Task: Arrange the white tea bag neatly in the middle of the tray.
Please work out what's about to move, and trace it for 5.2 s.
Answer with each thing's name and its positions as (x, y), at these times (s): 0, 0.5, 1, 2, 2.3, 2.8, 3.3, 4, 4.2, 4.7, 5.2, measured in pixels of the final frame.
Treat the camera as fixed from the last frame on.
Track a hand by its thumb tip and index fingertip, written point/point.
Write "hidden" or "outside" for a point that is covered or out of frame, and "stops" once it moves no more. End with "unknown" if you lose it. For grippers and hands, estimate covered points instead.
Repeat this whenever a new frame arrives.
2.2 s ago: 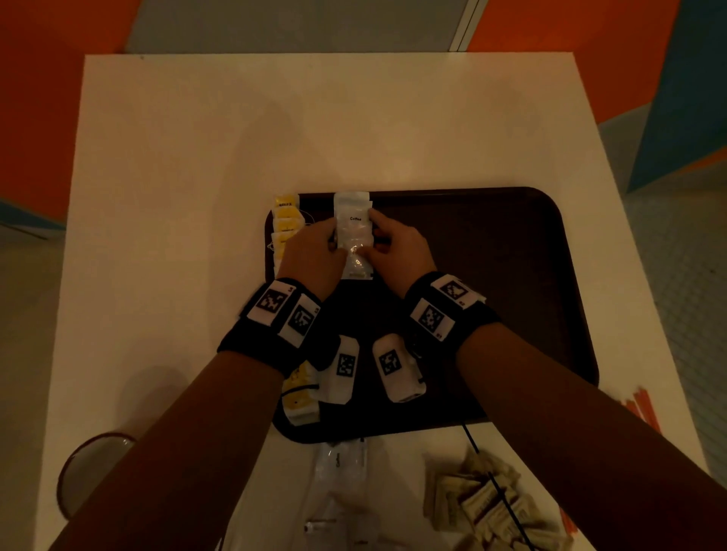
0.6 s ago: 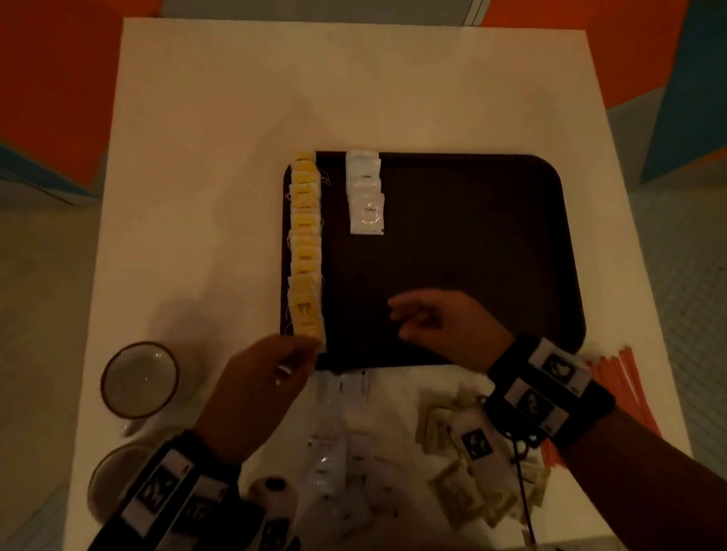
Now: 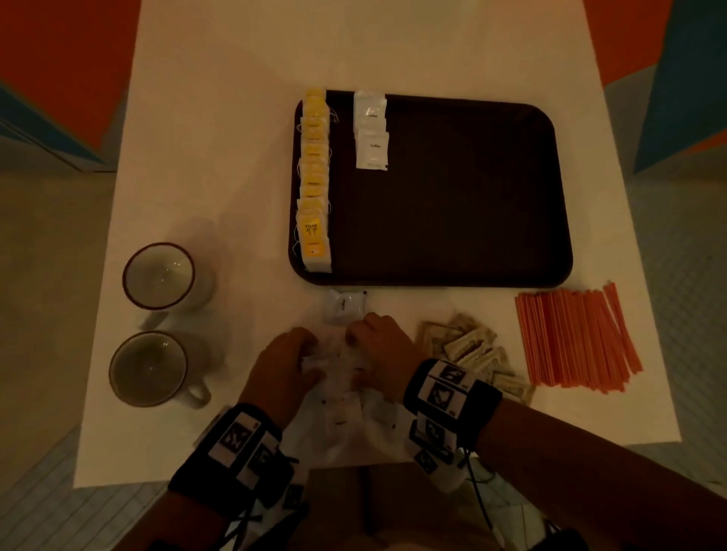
stack of white tea bags: (319, 361) (305, 329) (317, 371) (294, 397) (302, 384) (260, 390) (269, 366) (281, 331) (315, 338) (303, 338) (281, 343)
white tea bag: (357, 358) (365, 345) (349, 380) hidden hidden hidden hidden hidden hidden hidden hidden
white tea bag: (383, 411) (383, 411) (383, 411) (386, 393) (349, 365) hidden hidden hidden hidden hidden hidden
white tea bag: (341, 418) (341, 418) (341, 418) (341, 418) (341, 418) (336, 418) (347, 388) (346, 323) (337, 316) hidden hidden
white tea bag: (346, 304) (346, 304) (346, 304) (346, 304) (346, 304) (346, 304) (346, 304) (346, 304) (346, 303) (344, 301) (348, 328)
left hand: (322, 372)/(318, 345) (285, 325)/(280, 328) (340, 287)/(390, 320) (284, 330)/(334, 351) (287, 321)/(339, 337) (278, 342)/(291, 345) (332, 333)/(313, 311) (303, 306)/(310, 305) (309, 289)/(338, 290) (309, 303)/(317, 282) (287, 311)/(286, 300)
right hand: (349, 378)/(347, 339) (370, 319)/(366, 327) (341, 344)/(336, 344) (388, 390)/(376, 370) (358, 359)/(337, 337) (343, 436)/(314, 379) (347, 384)/(332, 367) (340, 332)/(341, 313) (336, 307)/(333, 293) (351, 287)/(337, 279) (347, 328)/(340, 309)

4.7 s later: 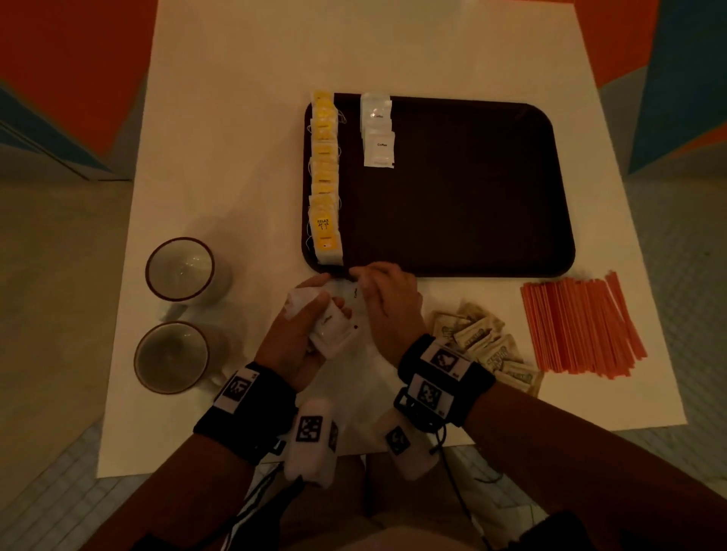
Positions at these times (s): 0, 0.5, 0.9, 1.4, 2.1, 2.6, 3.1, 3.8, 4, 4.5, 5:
stack of white tea bags: (321, 322) (301, 327) (306, 322) (338, 321) (350, 310) (362, 302) (370, 288) (400, 210) (400, 183) (389, 154) (390, 170)
white tea bag: (356, 292) (358, 320) (363, 328) (348, 328) hidden hidden hidden hidden hidden hidden hidden
left hand: (324, 292)/(330, 272) (302, 300)/(302, 289) (309, 296)/(310, 281) (304, 271)/(346, 278) (359, 273)/(373, 264) (397, 291)/(381, 246) (384, 274)/(376, 240) (393, 203)/(380, 196) (388, 181)/(378, 176) (374, 153)/(369, 136) (373, 170)/(379, 160)
right hand: (364, 275)/(349, 270) (359, 318)/(351, 301) (363, 334)/(357, 321) (345, 330)/(352, 302) (340, 349)/(340, 263) (347, 334)/(350, 273) (359, 324)/(361, 245) (410, 207)/(399, 194) (406, 178)/(397, 172) (393, 151)/(387, 148) (397, 170)/(398, 159)

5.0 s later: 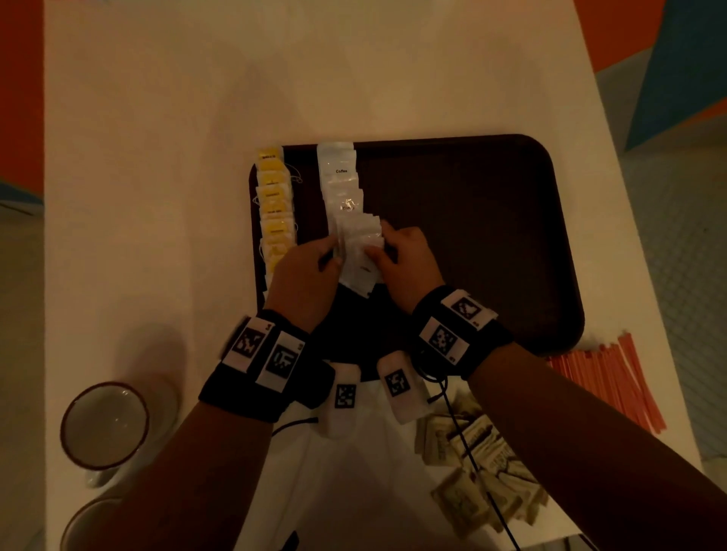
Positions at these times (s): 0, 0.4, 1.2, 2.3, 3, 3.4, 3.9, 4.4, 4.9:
white tea bag: hidden (364, 298) (367, 321) (367, 321) (367, 321) (368, 325) (359, 311) (361, 321) (363, 324)
left hand: (339, 253)/(346, 233) (337, 282)/(342, 257) (330, 270)/(345, 244) (333, 280)/(332, 240) (332, 278)/(333, 236) (332, 309)/(333, 271) (329, 310)/(334, 278) (337, 314)/(352, 293) (332, 285)/(349, 252)
right hand: (368, 244)/(369, 224) (378, 270)/(382, 235) (375, 270)/(372, 233) (383, 278)/(380, 242) (388, 290)/(377, 252) (367, 335)/(382, 298) (365, 310)/(369, 281) (375, 307)/(373, 279) (382, 285)/(374, 258)

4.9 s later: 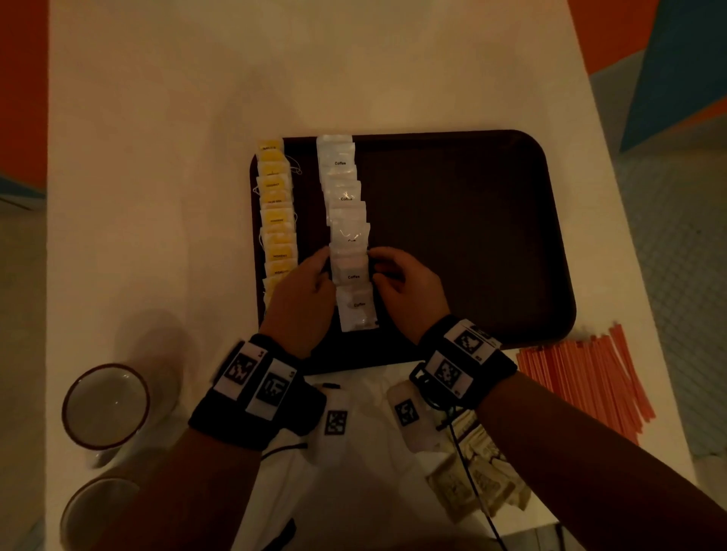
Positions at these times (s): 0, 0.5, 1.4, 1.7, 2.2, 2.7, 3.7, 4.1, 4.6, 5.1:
left hand: (330, 272)/(346, 240) (330, 257)/(346, 213) (332, 301)/(340, 261) (335, 311)/(337, 270) (329, 314)/(336, 273) (329, 307)/(339, 267) (329, 303)/(328, 269) (325, 271)/(330, 234) (327, 262)/(333, 226) (336, 325)/(336, 289)
right hand: (378, 274)/(371, 248) (380, 259)/(368, 225) (369, 319)/(385, 281) (362, 325)/(372, 286) (360, 306)/(363, 266) (365, 302)/(370, 258) (370, 302)/(374, 264) (370, 277)/(374, 244) (376, 273)/(376, 242) (364, 319)/(366, 287)

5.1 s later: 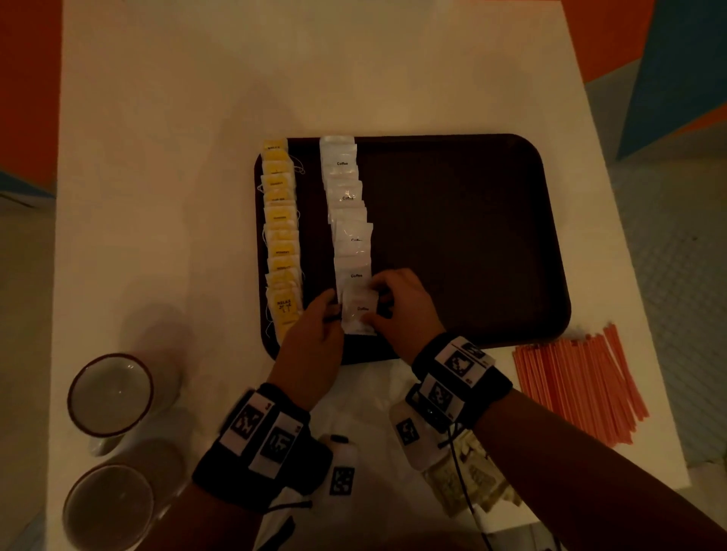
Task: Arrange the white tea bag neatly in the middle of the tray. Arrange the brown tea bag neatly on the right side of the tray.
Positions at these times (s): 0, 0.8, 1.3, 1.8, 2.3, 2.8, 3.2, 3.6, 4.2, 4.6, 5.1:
bunch of brown tea bags: hidden hidden (447, 423) (447, 423) (447, 423) (447, 423) (447, 423) (447, 423) (447, 423) (447, 423) (435, 414)
left hand: (336, 319)/(337, 285) (334, 284)/(350, 258) (340, 257)/(359, 235) (335, 254)/(353, 227) (317, 291)/(333, 261) (334, 401)/(348, 377) (372, 358)/(374, 319) (376, 351)/(370, 316) (380, 349)/(374, 323) (391, 388)/(396, 363) (428, 419)/(418, 402)
right hand: (364, 315)/(367, 283) (375, 287)/(368, 261) (376, 264)/(366, 228) (380, 265)/(368, 228) (421, 288)/(413, 253) (486, 400)/(475, 376) (503, 411)/(491, 383) (503, 413)/(490, 386) (513, 416)/(496, 390) (509, 417)/(498, 385) (471, 426)/(452, 388)

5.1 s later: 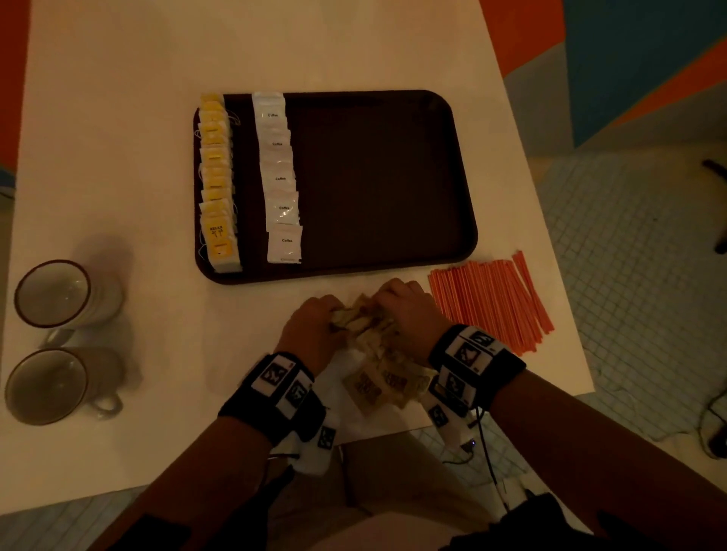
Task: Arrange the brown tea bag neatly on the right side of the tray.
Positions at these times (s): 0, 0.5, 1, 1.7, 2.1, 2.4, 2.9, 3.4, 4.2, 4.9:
bunch of brown tea bags: (350, 320) (306, 323) (303, 277) (331, 264) (311, 262) (308, 295) (308, 286) (307, 289) (321, 276) (291, 292)
brown tea bag: (377, 312) (380, 305) (318, 288) (339, 275) (337, 282) (325, 313) (333, 300) (355, 294) (330, 286) (338, 270)
left hand: (348, 330)/(342, 318) (300, 314)/(306, 301) (305, 273)/(304, 275) (324, 269)/(326, 271) (294, 259)/(306, 269) (301, 276)/(340, 279) (287, 251)/(339, 255) (283, 239)/(338, 247) (311, 254)/(327, 264) (287, 256)/(303, 257)
right hand: (384, 331)/(369, 303) (397, 298)/(388, 292) (333, 274)/(334, 273) (352, 255)/(351, 249) (351, 272)/(345, 268) (330, 290)/(323, 284) (346, 279)/(341, 275) (368, 274)/(367, 267) (345, 267)/(341, 265) (357, 263)/(358, 257)

